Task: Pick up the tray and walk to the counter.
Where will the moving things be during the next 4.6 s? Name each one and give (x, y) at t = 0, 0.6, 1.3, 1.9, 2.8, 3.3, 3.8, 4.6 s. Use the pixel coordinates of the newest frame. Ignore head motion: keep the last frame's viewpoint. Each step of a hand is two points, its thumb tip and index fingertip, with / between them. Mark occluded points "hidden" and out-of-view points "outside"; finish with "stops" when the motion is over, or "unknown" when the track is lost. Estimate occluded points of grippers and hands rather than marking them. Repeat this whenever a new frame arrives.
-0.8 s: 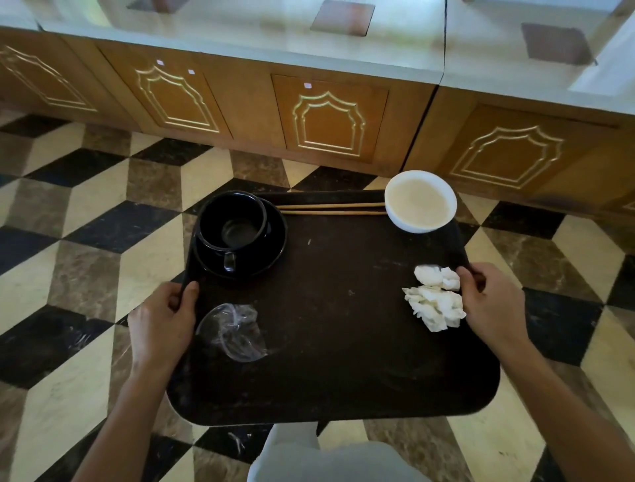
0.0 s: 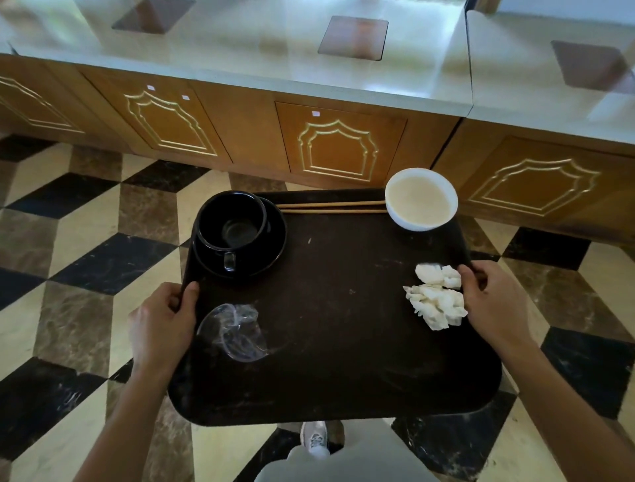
dark serving tray with dishes and scraps: (335, 306) (349, 203) (293, 123) (283, 82) (309, 32) (303, 11) (306, 13) (321, 40)
left hand: (193, 281)/(190, 293) (235, 191)/(233, 204) (195, 107)/(193, 121) (201, 66)/(200, 76) (242, 17)/(240, 26) outside/(244, 3) outside/(254, 5) (273, 27)/(271, 36)
right hand: (465, 267)/(464, 265) (448, 167)/(447, 171) (380, 99)/(384, 102) (362, 64)/(365, 67) (375, 18)/(376, 26) (364, 4)/(365, 9) (362, 12)/(364, 15) (372, 39)/(374, 45)

